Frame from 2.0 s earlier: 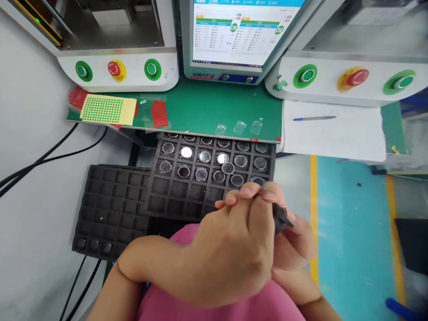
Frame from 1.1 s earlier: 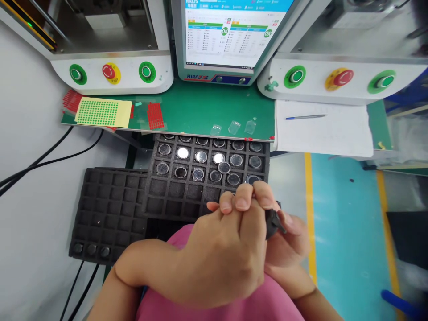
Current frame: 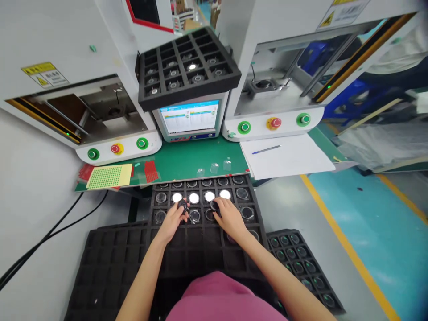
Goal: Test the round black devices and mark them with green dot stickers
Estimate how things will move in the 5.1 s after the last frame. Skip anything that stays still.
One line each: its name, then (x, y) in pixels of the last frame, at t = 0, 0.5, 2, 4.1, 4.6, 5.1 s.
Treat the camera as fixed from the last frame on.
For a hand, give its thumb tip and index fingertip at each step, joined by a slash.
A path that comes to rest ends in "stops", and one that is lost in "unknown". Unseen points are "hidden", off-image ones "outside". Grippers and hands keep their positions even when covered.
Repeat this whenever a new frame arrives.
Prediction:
round black watch case: (183, 206) (182, 158) (108, 112) stops
round black watch case: (215, 205) (217, 173) (209, 148) (249, 108) (259, 80) (256, 80)
round black watch case: hidden hidden (148, 149) (172, 166) stops
round black watch case: hidden hidden (278, 72) (227, 153) stops
left hand: (186, 204)/(189, 202) (186, 159)/(184, 152) (148, 148)/(150, 137) unknown
right hand: (216, 212)/(211, 202) (217, 179)/(212, 171) (278, 62)/(271, 74) (242, 111)/(245, 105) (255, 73)/(256, 71) (241, 88)/(243, 87)

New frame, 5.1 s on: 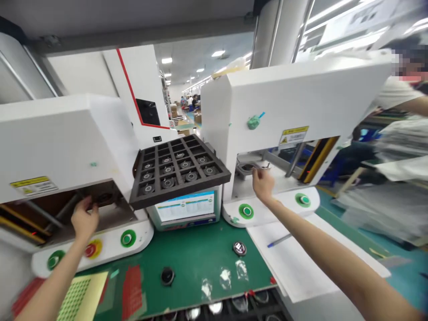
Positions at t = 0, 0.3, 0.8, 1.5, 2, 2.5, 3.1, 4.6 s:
left hand: (97, 207)/(103, 205) (161, 290)/(168, 274) (164, 284)/(172, 274) unknown
right hand: (236, 176)/(238, 173) (191, 227)/(193, 224) (181, 238)/(184, 235) unknown

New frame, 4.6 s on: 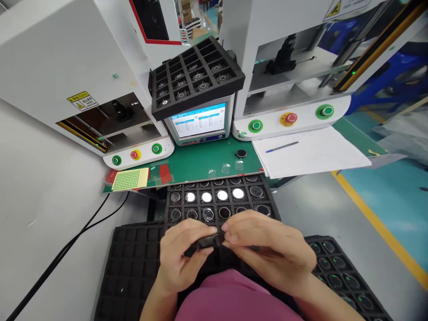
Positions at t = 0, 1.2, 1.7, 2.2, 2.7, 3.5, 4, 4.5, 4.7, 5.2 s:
round black watch case: (210, 241) (214, 251) (218, 253) (201, 227) (179, 204) (192, 211) (191, 209) (211, 216) (211, 218) (210, 221)
clear protective film: (226, 168) (226, 168) (226, 168) (226, 168) (225, 167) (224, 167) (218, 173) (212, 228) (210, 228) (210, 222)
left hand: (210, 245)/(216, 232) (212, 255)/(220, 238) (212, 253)/(220, 236) (191, 217)/(194, 208) (177, 196)/(181, 198) (195, 204)/(196, 204) (193, 203)/(195, 203) (206, 207)/(210, 223) (208, 208)/(210, 227) (214, 221)/(218, 219)
right hand: (230, 240)/(228, 248) (236, 245)/(233, 263) (237, 237)/(246, 251) (226, 236)/(224, 254) (219, 159)/(220, 154) (219, 160)/(220, 154) (218, 174)/(219, 159) (218, 222)/(216, 197) (217, 222)/(213, 198) (215, 218)/(214, 196)

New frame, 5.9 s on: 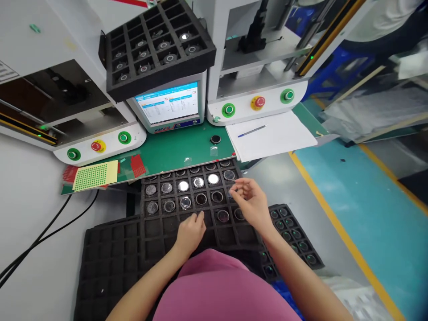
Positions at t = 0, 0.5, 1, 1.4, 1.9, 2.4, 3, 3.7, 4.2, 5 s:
round black watch case: (215, 139) (215, 139) (214, 135) (210, 128) (204, 196) (192, 221) (195, 229) (196, 229) (194, 227) (191, 234)
left hand: (199, 222)/(203, 215) (205, 222)/(211, 213) (221, 139)/(219, 134) (221, 118)/(221, 124) (211, 199)/(209, 190) (191, 226)/(198, 218) (199, 239)/(203, 226) (199, 238)/(204, 226) (198, 237)/(202, 224) (192, 238)/(196, 226)
right hand: (230, 189)/(235, 183) (231, 190)/(231, 187) (228, 190)/(226, 187) (227, 188)/(226, 185) (236, 198)/(268, 188) (214, 222)/(231, 222) (216, 229)/(226, 223) (217, 230)/(221, 228) (216, 229)/(228, 225) (215, 227)/(229, 240)

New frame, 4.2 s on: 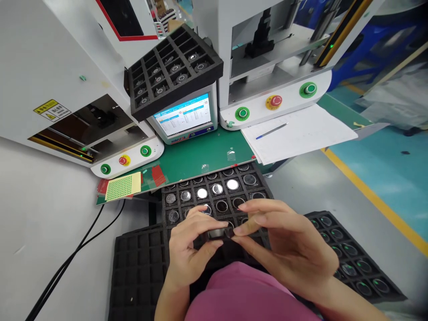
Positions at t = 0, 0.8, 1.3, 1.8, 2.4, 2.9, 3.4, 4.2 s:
round black watch case: (219, 233) (214, 239) (215, 238) (181, 209) (183, 213) (190, 211) (187, 217) (192, 211)
clear protective film: (205, 168) (205, 168) (205, 168) (205, 168) (202, 170) (201, 221) (194, 217) (196, 211)
left hand: (223, 241)/(226, 228) (218, 243)/(220, 230) (218, 242)/(221, 230) (183, 207)/(181, 204) (186, 208)/(187, 207) (180, 211)/(201, 205) (177, 222)/(196, 209) (189, 210)/(194, 208)
right hand: (242, 234)/(253, 228) (240, 232)/(256, 244) (244, 237)/(249, 265) (212, 165)/(212, 161) (200, 168)/(200, 161) (205, 220)/(212, 193) (199, 216)/(209, 191) (228, 196)/(239, 183)

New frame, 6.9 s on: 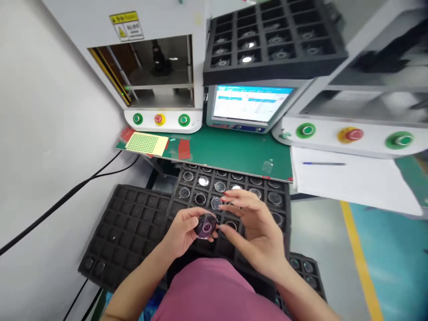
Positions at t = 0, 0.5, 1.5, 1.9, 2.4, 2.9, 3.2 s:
round black watch case: (206, 226) (209, 208) (227, 224) (220, 235) (243, 256) (241, 253) (239, 253)
clear protective film: (208, 226) (255, 181) (250, 161) stops
left hand: (199, 219)/(212, 219) (202, 202)/(208, 204) (230, 244)/(221, 207) (229, 258)/(220, 217) (243, 278)/(241, 231) (246, 279)/(244, 232) (245, 281)/(242, 230)
right hand: (223, 222)/(229, 205) (248, 181)/(260, 169) (229, 220)/(242, 196) (244, 217)/(257, 202) (250, 219)/(280, 218) (250, 224)/(291, 216) (250, 226)/(285, 215)

